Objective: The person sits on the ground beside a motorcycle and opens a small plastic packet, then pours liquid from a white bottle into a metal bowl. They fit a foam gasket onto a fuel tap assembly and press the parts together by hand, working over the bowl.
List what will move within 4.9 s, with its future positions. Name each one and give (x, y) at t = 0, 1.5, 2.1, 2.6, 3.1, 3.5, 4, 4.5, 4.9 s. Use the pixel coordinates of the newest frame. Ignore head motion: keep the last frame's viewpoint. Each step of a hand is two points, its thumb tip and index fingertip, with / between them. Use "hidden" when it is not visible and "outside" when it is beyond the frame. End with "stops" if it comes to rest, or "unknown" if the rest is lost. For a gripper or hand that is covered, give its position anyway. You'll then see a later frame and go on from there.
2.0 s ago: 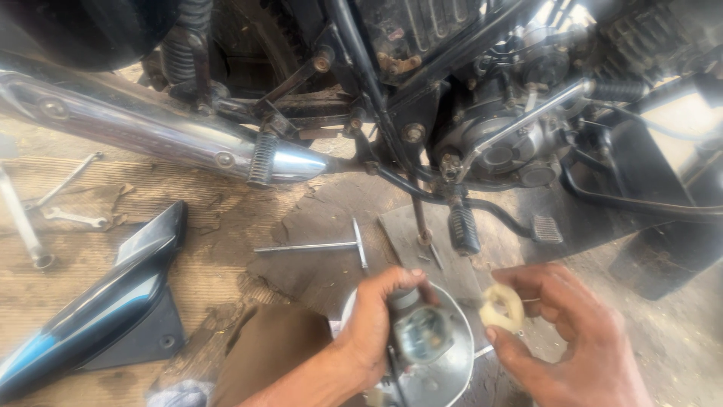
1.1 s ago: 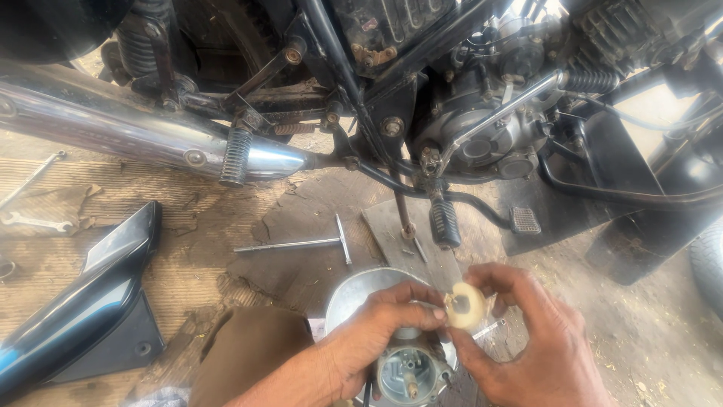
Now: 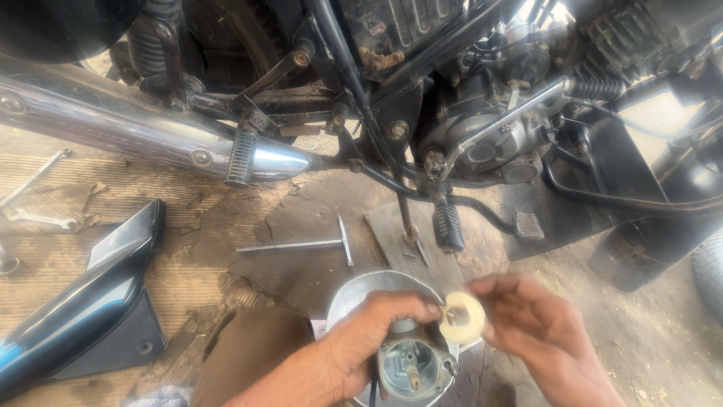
metal carburetor body: (413, 364) (400, 350) (411, 355) (411, 356) (412, 356) (412, 359) (406, 347) (397, 338) (396, 336)
cream plastic float ring: (461, 319) (439, 300) (445, 304) (446, 313) (447, 316) (446, 319) (439, 310) (433, 302) (432, 299)
left hand: (428, 310)/(441, 319) (414, 296)/(420, 301) (415, 298)/(425, 304) (420, 303)/(429, 313) (419, 309)/(429, 317) (418, 311)/(430, 316) (413, 305)/(420, 310) (410, 294)/(414, 296) (412, 292)/(413, 296)
right hand: (488, 337)/(479, 290) (482, 243)/(482, 242) (454, 315)/(447, 300) (448, 321)/(442, 307) (451, 315)/(443, 312) (448, 318)/(438, 314) (471, 309)/(460, 310) (449, 312)/(450, 310) (445, 315)/(445, 301)

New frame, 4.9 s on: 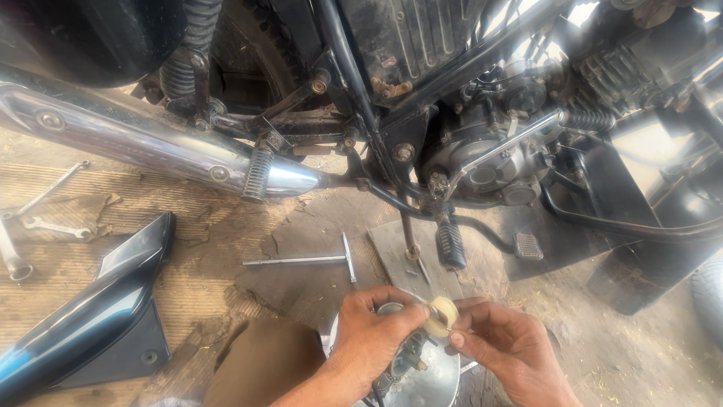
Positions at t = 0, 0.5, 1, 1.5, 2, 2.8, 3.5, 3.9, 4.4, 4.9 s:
metal carburetor body: (407, 352) (409, 354) (412, 353) (416, 366) (419, 371) (421, 373) (422, 372) (422, 368) (419, 360) (417, 350)
cream plastic float ring: (441, 317) (447, 312) (449, 311) (449, 323) (454, 335) (457, 337) (461, 329) (458, 323) (471, 323) (449, 358)
left hand: (423, 309)/(423, 313) (420, 314)/(423, 313) (415, 312)/(425, 302) (426, 322)/(431, 323) (429, 326)/(436, 330) (432, 327)/(438, 334) (435, 326)/(440, 333) (432, 323)/(436, 329) (426, 307)/(432, 327) (422, 293)/(429, 319)
right hand: (453, 332)/(451, 319) (468, 323)/(462, 325) (476, 319)/(468, 324) (490, 320)/(482, 324) (464, 334)/(447, 326) (461, 337)/(448, 319) (470, 323)/(458, 310) (480, 344)/(481, 287) (462, 348)/(477, 301) (431, 383)/(461, 338)

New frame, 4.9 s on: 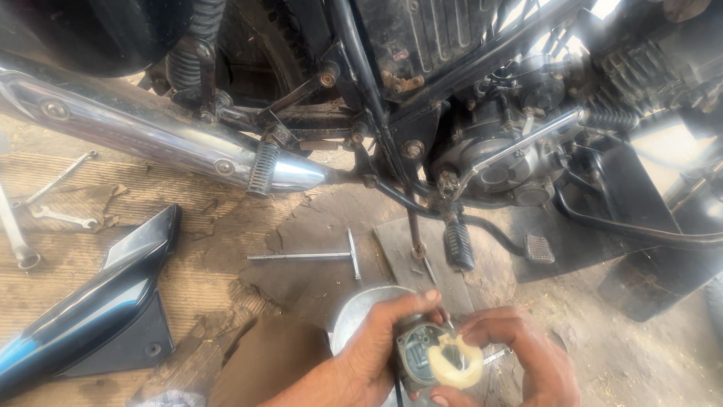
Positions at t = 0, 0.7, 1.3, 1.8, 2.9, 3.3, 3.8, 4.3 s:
metal carburetor body: (423, 353) (423, 357) (423, 358) (421, 359) (418, 358) (417, 358) (421, 354) (391, 335)
cream plastic float ring: (455, 362) (442, 356) (440, 356) (437, 357) (437, 355) (437, 356) (438, 350) (401, 329)
left hand: (428, 295)/(435, 321) (426, 308)/(448, 321) (428, 313)/(447, 322) (428, 314)/(447, 320) (427, 315)/(443, 322) (430, 317)/(442, 325) (434, 321)/(442, 323) (399, 311)/(408, 298)
right hand: (436, 386)/(468, 341) (421, 382)/(455, 338) (421, 380)/(452, 338) (420, 381)/(448, 339) (422, 386)/(443, 343) (428, 386)/(441, 345) (436, 375)/(450, 335) (512, 321)/(514, 303)

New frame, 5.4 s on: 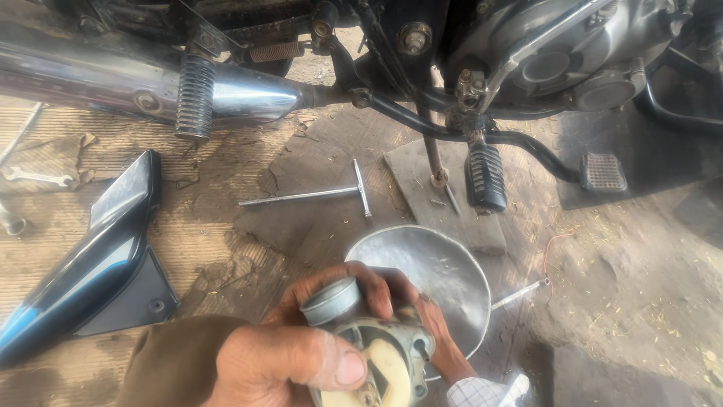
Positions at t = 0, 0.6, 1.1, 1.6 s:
metal carburetor body: (367, 345) (373, 368) (368, 373) outside
cream plastic float ring: (373, 379) (378, 405) outside outside
left hand: (331, 349)/(379, 310) (331, 376)/(379, 337) (333, 379)/(377, 346) outside/(479, 378)
right hand: (393, 313)/(396, 289) (399, 318)/(401, 304) (403, 318)/(405, 309) (505, 350)/(502, 344)

